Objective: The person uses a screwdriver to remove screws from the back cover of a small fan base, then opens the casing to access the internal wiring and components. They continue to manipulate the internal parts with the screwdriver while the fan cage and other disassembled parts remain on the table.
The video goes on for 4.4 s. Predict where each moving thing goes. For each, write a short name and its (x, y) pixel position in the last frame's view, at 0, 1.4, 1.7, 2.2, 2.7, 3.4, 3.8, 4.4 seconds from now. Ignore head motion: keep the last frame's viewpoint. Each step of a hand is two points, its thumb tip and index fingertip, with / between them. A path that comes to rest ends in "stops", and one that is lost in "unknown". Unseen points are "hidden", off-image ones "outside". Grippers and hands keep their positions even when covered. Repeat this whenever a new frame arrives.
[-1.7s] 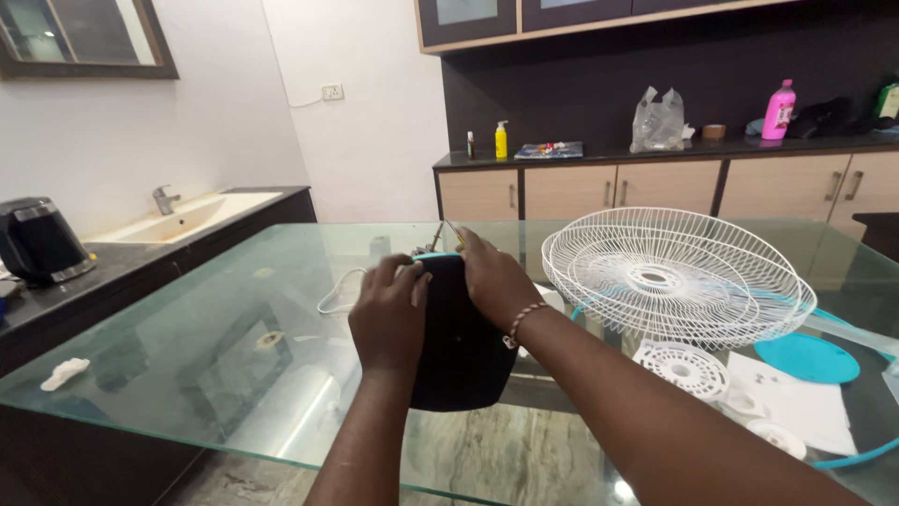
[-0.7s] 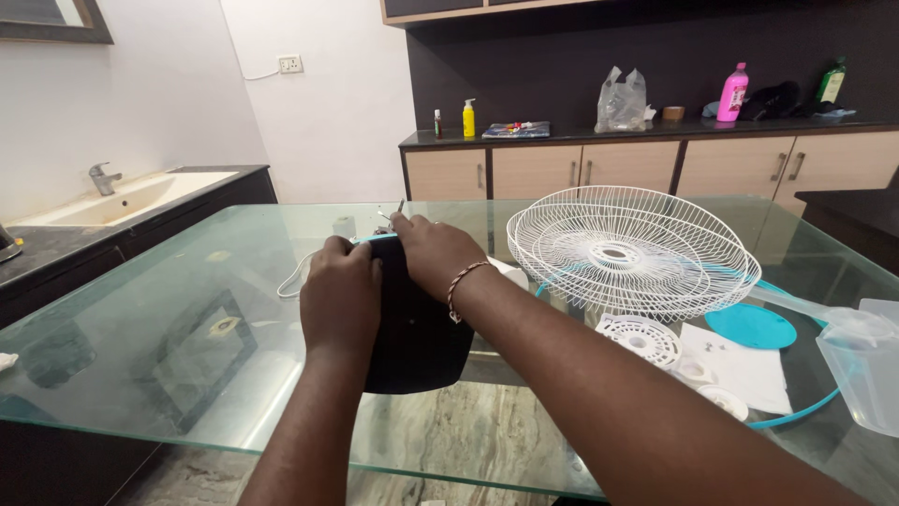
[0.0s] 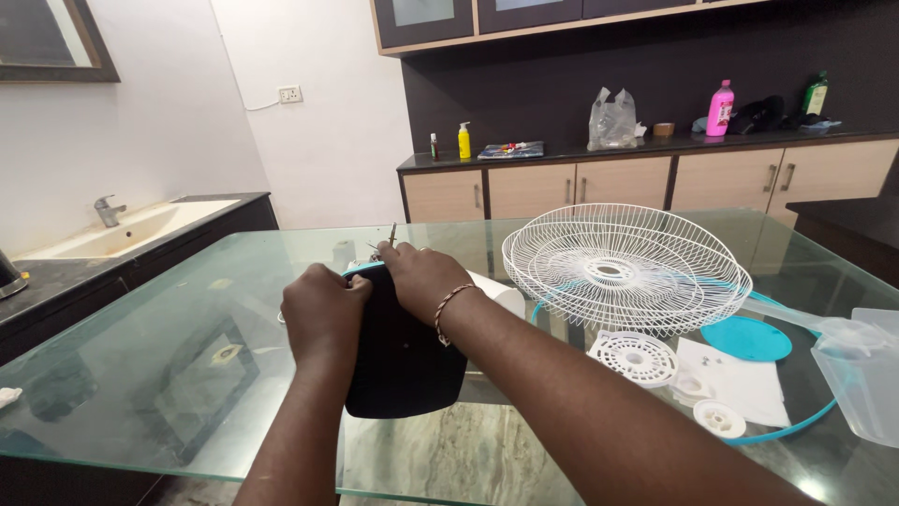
teal fan base with wiring: (365, 267) (367, 265) (364, 267) (361, 266) (365, 266) (365, 266) (380, 263) (401, 267)
yellow-handled screwdriver: (375, 247) (375, 248) (375, 247) (375, 246) (376, 245) (376, 247) (387, 249) (527, 281)
left hand: (360, 279)/(344, 288) (357, 279)/(345, 282) (352, 278)/(355, 288) (352, 276)/(354, 285) (362, 280)/(354, 285) (357, 276)/(354, 283) (370, 206)/(364, 206) (522, 303)/(513, 291)
right hand: (401, 268)/(387, 245) (403, 268)/(388, 242) (398, 267)/(385, 243) (400, 269)/(387, 242) (403, 267)/(388, 243) (402, 268)/(387, 243) (401, 269)/(388, 244) (524, 300)/(520, 272)

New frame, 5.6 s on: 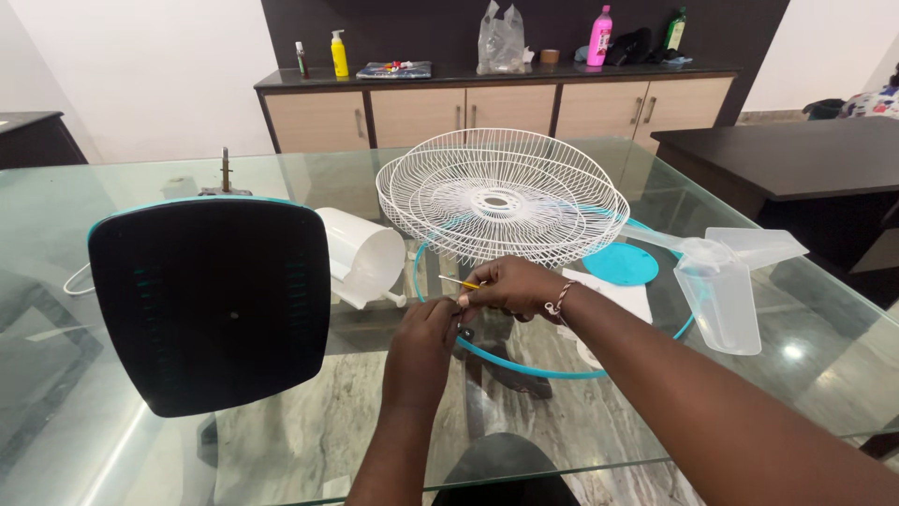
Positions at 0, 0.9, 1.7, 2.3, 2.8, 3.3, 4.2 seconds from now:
black vented base cover: (214, 306) (214, 306) (214, 306) (214, 306) (214, 306) (220, 304) (244, 300)
teal fan base with wiring: (204, 200) (204, 200) (204, 200) (204, 200) (193, 199) (180, 199) (157, 230)
yellow-handled screwdriver: (465, 284) (472, 301) (437, 282) (313, 240) (284, 220) (332, 221) (363, 321)
left hand: (459, 321)/(457, 308) (438, 322)/(438, 314) (431, 316)/(430, 310) (283, 286)/(281, 262) (180, 229)/(156, 201) (170, 245)/(121, 218) (205, 369)/(165, 368)
right hand: (464, 302)/(468, 307) (471, 319)/(476, 302) (433, 298)/(429, 285) (324, 251)/(291, 192) (299, 229)/(267, 190) (310, 232)/(303, 204) (341, 322)/(339, 300)

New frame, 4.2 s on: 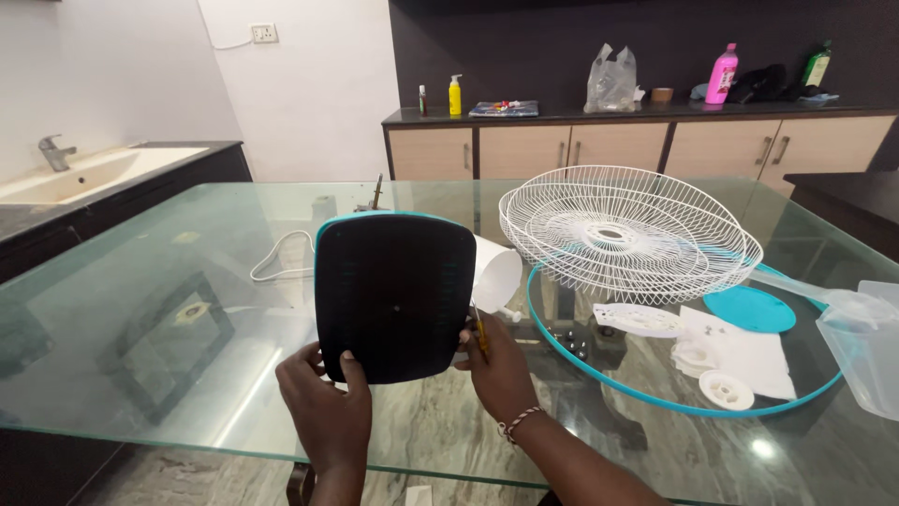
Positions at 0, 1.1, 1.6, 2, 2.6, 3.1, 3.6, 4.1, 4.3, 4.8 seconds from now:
black vented base cover: (395, 298) (383, 309) (351, 325) (342, 332) (169, 339) (137, 308) (246, 352) (235, 365) stops
teal fan base with wiring: (386, 215) (386, 215) (386, 215) (386, 215) (382, 300) (384, 298) (389, 298) (386, 297) (388, 294) (408, 300)
yellow-handled screwdriver: (480, 333) (482, 345) (456, 355) (448, 356) (440, 352) (447, 350) (447, 351) (435, 350) (439, 341) (445, 325)
left hand: (350, 354)/(320, 348) (339, 350)/(318, 355) (295, 357)/(297, 363) (277, 362)/(300, 353) (106, 405)/(136, 391) (132, 364)/(108, 366) (273, 379)/(276, 363) (297, 354)/(283, 342) (285, 337)/(257, 325) (404, 210)/(393, 177)
right hand: (462, 331)/(459, 311) (461, 331)/(460, 318) (437, 354)/(438, 314) (431, 361)/(434, 316) (426, 359)/(423, 321) (428, 353)/(425, 319) (428, 352)/(426, 317) (421, 367)/(432, 332) (439, 363)/(442, 333) (449, 343)/(452, 327)

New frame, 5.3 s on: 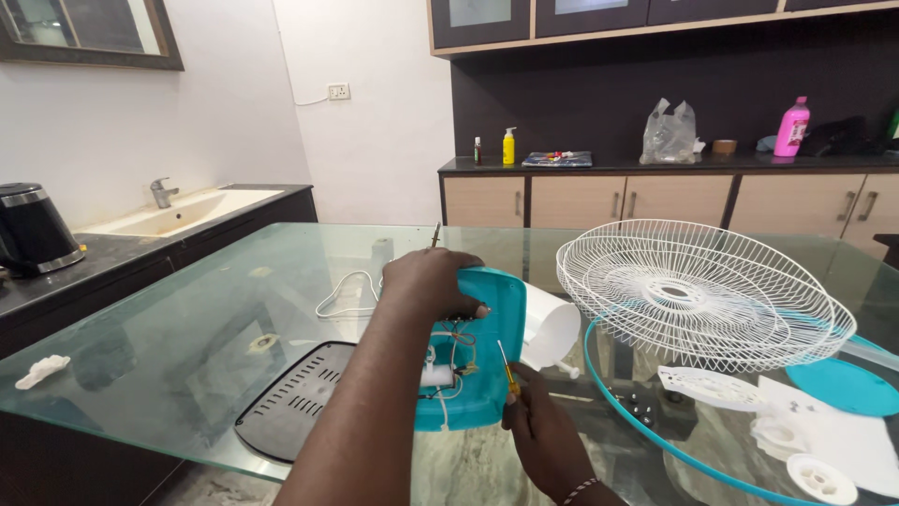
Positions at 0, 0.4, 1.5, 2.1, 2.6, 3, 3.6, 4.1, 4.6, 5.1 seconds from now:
yellow-handled screwdriver: (510, 375) (508, 344) (509, 346) (509, 346) (503, 328) (517, 353) (500, 326) (501, 328) (524, 363) (502, 322)
right hand: (513, 399)/(513, 370) (510, 366)/(505, 321) (512, 361)/(503, 322) (511, 360)/(502, 321) (512, 343)/(498, 324) (505, 340)/(497, 334) (498, 351)/(486, 342) (501, 330)/(488, 350) (503, 336)/(496, 324) (515, 339)/(511, 333)

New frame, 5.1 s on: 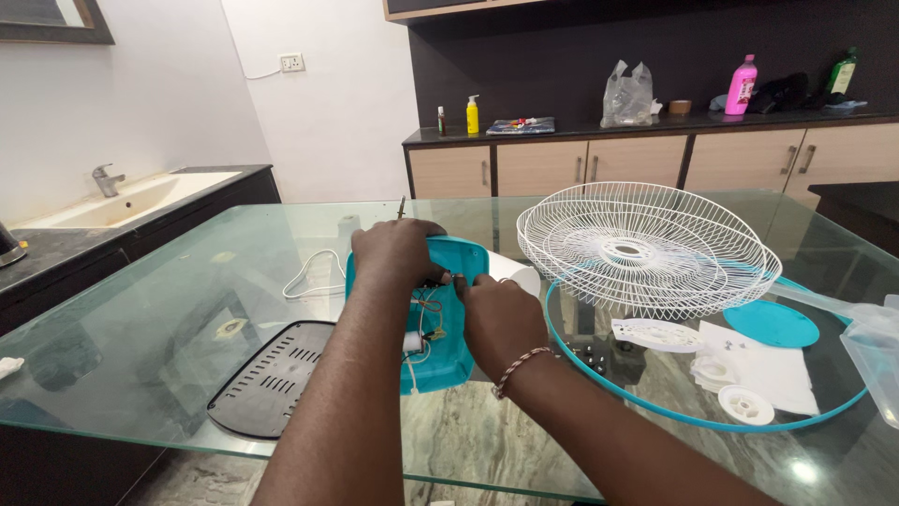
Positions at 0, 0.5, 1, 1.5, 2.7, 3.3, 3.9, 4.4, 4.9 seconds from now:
yellow-handled screwdriver: (461, 282) (489, 305) (473, 312) (458, 281) (458, 280) (462, 330) (479, 327) stops
right hand: (473, 298)/(470, 293) (481, 288)/(466, 285) (460, 294)/(456, 303) (463, 291)/(462, 301) (469, 297)/(466, 290) (455, 299)/(448, 304) (464, 297)/(453, 293) stops

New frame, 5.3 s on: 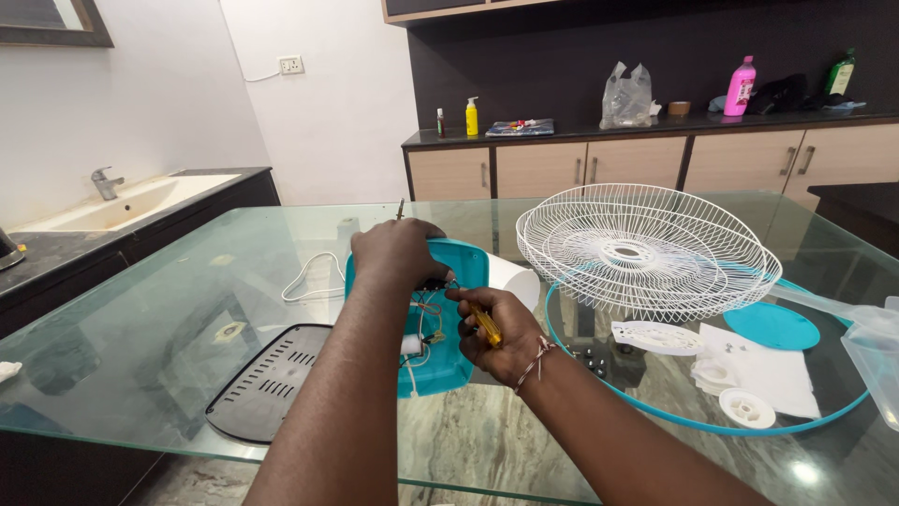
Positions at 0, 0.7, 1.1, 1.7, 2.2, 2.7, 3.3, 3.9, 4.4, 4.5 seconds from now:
yellow-handled screwdriver: (483, 320) (481, 325) (484, 325) (481, 324) (482, 324) (482, 323) (459, 287) stops

